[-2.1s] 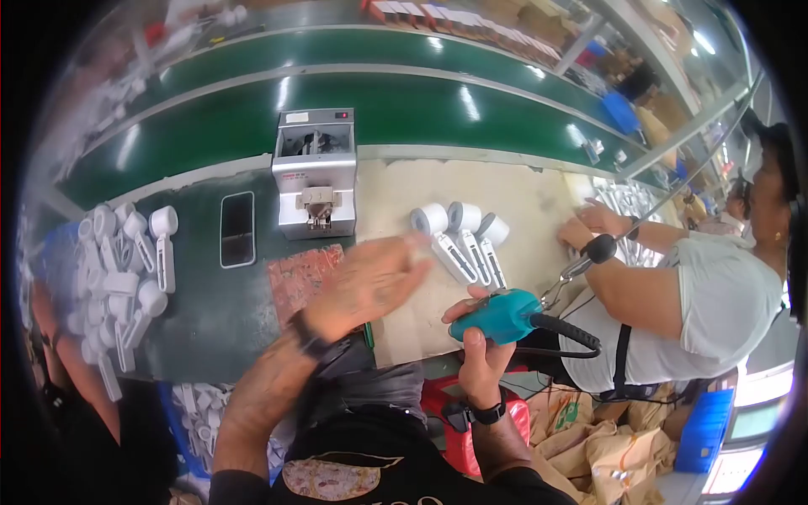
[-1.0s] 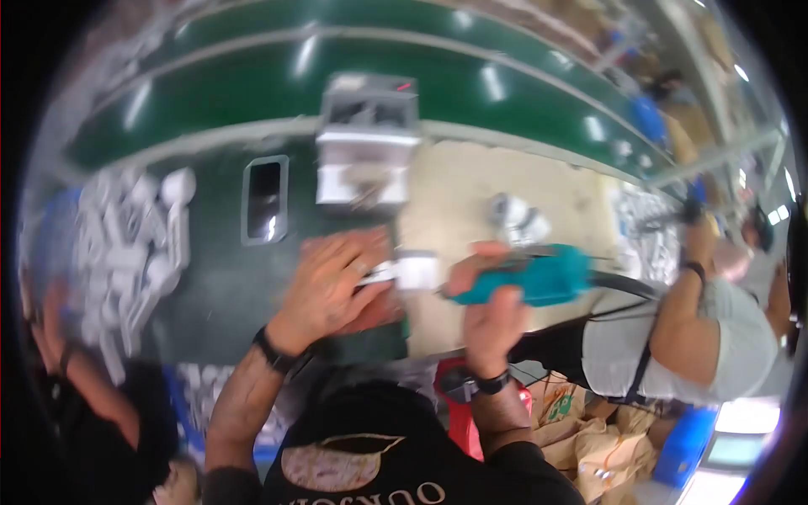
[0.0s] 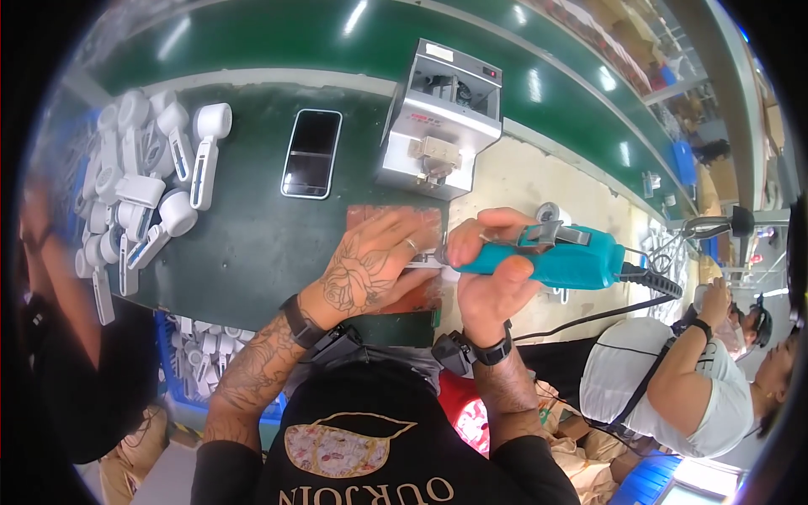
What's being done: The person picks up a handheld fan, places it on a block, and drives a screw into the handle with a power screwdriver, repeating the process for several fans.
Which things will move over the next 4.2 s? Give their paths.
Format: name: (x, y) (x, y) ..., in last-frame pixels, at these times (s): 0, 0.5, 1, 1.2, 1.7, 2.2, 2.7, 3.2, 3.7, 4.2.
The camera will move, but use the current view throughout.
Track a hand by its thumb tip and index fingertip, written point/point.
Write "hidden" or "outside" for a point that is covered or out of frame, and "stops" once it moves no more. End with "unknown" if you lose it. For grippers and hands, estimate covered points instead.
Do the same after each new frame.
right hand: (527, 276)/(485, 212) (518, 278)/(481, 215) (520, 281)/(482, 212) (518, 281)/(483, 210) (515, 283)/(479, 212) (510, 284)/(478, 213) (509, 283)/(477, 211) (518, 287)/(484, 212) (518, 285)/(481, 216) (524, 277)/(493, 207)

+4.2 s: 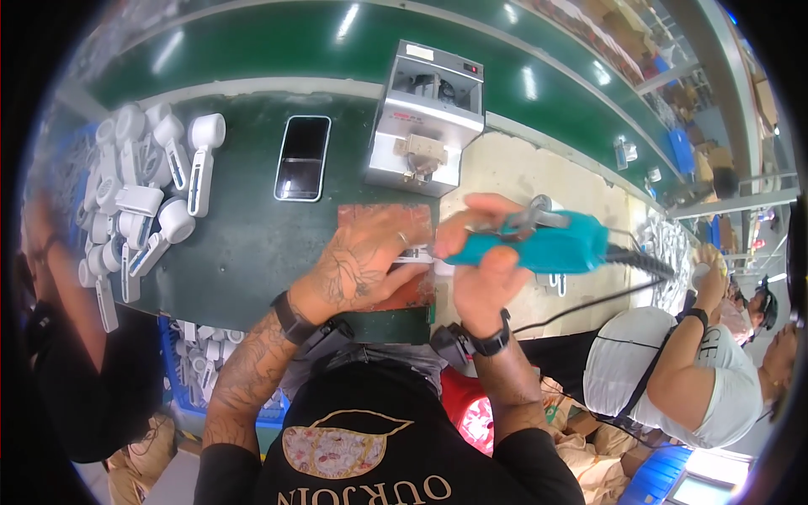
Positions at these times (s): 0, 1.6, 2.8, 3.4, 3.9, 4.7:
teal power screwdriver: (537, 244) (507, 217) stops
white handheld fan: (418, 256) (393, 279) (401, 281) (360, 271) (348, 263) (345, 262)
white fan handle cover: hidden (458, 318) (420, 314) (388, 307) (375, 299) (366, 303)
left hand: (415, 269)/(424, 236) (380, 277)/(417, 272) (376, 284)/(419, 276) (364, 278)/(387, 254) (349, 273)/(366, 245) (338, 279)/(363, 249)
right hand: (504, 260)/(474, 196) (433, 325)/(459, 285) (408, 318)/(425, 276) (395, 344)/(438, 294) (378, 334)/(376, 324) (372, 340)/(393, 333)

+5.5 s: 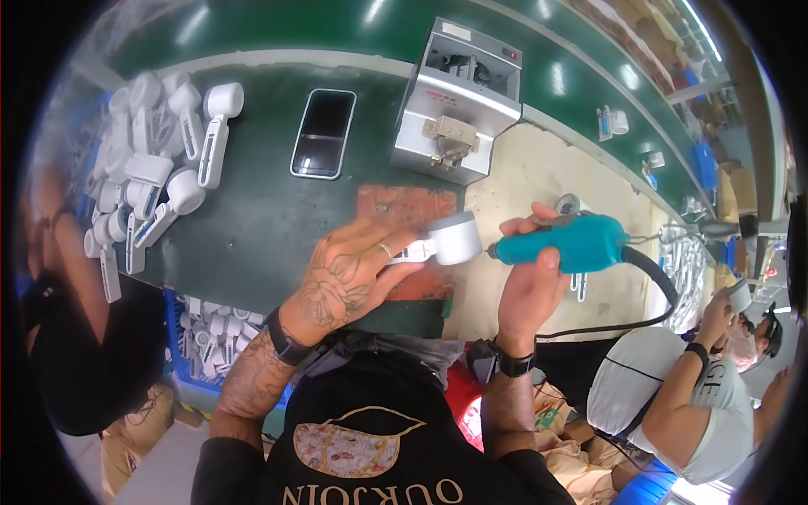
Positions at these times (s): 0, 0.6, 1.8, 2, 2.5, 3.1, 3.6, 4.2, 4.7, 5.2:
teal power screwdriver: (564, 244) (586, 275) (558, 182) (545, 183) (554, 163) (580, 185) (561, 224) (578, 253) (591, 337) (586, 384)
white handheld fan: (429, 246) (457, 256) (448, 232) (448, 234) (450, 231) (451, 231) (447, 232) (469, 254) hidden hidden
white handheld fan: (569, 210) (569, 210) (569, 210) (569, 210) (569, 210) (569, 210) (569, 210) (569, 210) (569, 210) (581, 236)
left hand: (414, 266)/(413, 237) (445, 267)/(455, 238) (433, 248)/(444, 210) (434, 248)/(445, 210) (434, 245)/(447, 209) (428, 242)/(444, 204) (428, 244)/(446, 208) (434, 274)/(442, 243) (130, 154)/(120, 132) (577, 254)/(549, 234)
right hand: (554, 253)/(553, 206) (594, 303)/(541, 222) (535, 178)/(499, 159) (518, 180)/(492, 169) (525, 148)/(497, 147) (550, 173)/(513, 155) (532, 225)/(501, 195) (557, 254)/(527, 218) (572, 337)/(549, 305) (547, 394)/(539, 346)

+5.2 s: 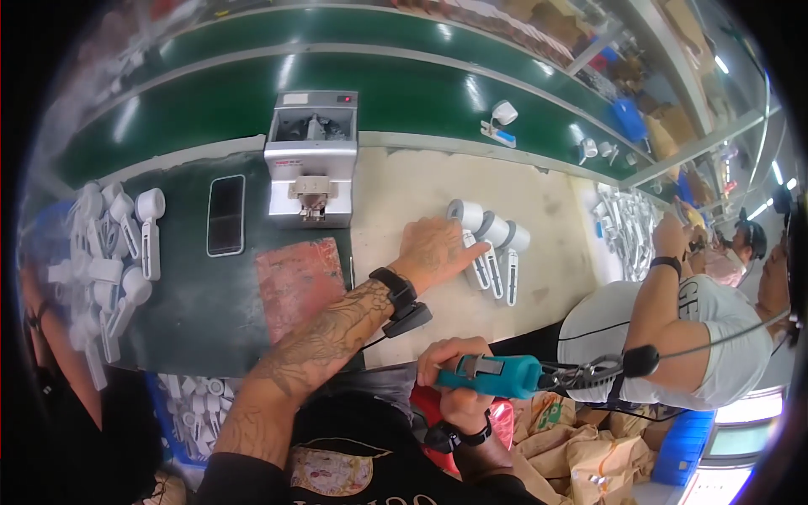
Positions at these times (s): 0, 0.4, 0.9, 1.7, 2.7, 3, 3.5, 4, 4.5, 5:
teal power screwdriver: (492, 375) (487, 348) (461, 230) (383, 188) (362, 187) (349, 147) (388, 228) (383, 237) (464, 294) (443, 346)
white handheld fan: (468, 235) (446, 234) (314, 284) (301, 274) (295, 276) (290, 281) (294, 277) (297, 275) (162, 269) hidden
left hand: (481, 253)/(450, 244) (437, 250)/(420, 239) (331, 288)/(330, 268) (336, 289)/(330, 247) (337, 288)/(329, 254) (332, 289)/(331, 255) (329, 283)/(329, 249) (330, 283)/(333, 249) (218, 273)/(204, 256) (261, 243)/(248, 220)
right hand: (454, 393)/(440, 351) (453, 360)/(437, 324) (443, 232)/(410, 211) (345, 187)/(338, 186) (329, 189)/(328, 195) (319, 147)/(315, 151) (352, 234)/(350, 219) (345, 249)/(347, 243) (492, 297)/(435, 269) (409, 374)/(391, 328)

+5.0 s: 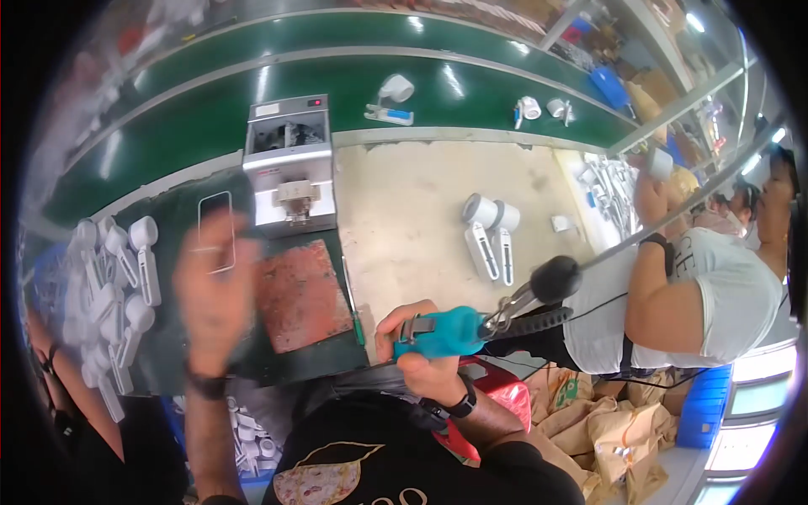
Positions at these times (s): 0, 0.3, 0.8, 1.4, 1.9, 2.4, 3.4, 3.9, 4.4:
teal power screwdriver: (439, 335) (487, 367) (484, 291) (357, 158) (325, 165) (356, 203) (318, 154) (374, 230) (373, 233)
white handheld fan: (478, 231) (483, 234) (422, 258) (324, 279) (317, 276) stops
left hand: (250, 256)/(234, 235) (490, 243)/(463, 226) (412, 272)/(407, 254) (329, 292)/(320, 261) (328, 292)/(317, 252) (329, 292)/(318, 252) (317, 288)/(315, 252) stops
right hand: (406, 367)/(387, 323) (450, 392)/(433, 347) (463, 301)/(450, 276) (324, 163)/(315, 156) (289, 177)/(293, 177) (315, 220)/(321, 214) (283, 165)/(289, 169) (333, 243)/(334, 228) (329, 251)/(334, 246)

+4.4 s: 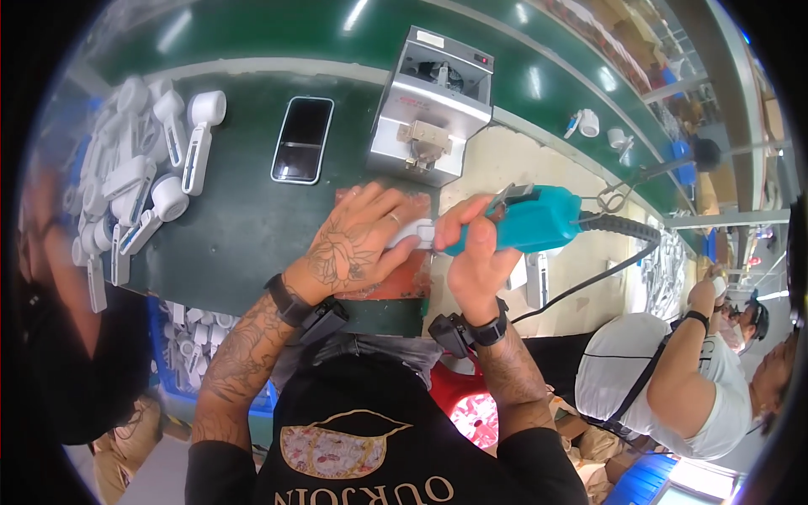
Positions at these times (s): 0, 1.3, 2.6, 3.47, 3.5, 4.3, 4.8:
teal power screwdriver: (520, 222) (573, 356) (567, 324) (494, 105) (498, 109) (531, 192) (518, 191)
white handheld fan: (519, 270) (521, 238) (469, 255) (406, 241) (406, 240) (421, 238) (417, 233)
left hand: (406, 242)/(419, 204) (511, 269)/(506, 237) (428, 264)/(435, 241) (416, 257)/(427, 218) stops
right hand: (476, 221)/(463, 214) (560, 374)/(528, 331) (551, 347)/(521, 298) (462, 91)/(446, 97) (462, 95)/(445, 101) (498, 188)/(474, 176) (478, 189)/(461, 189)

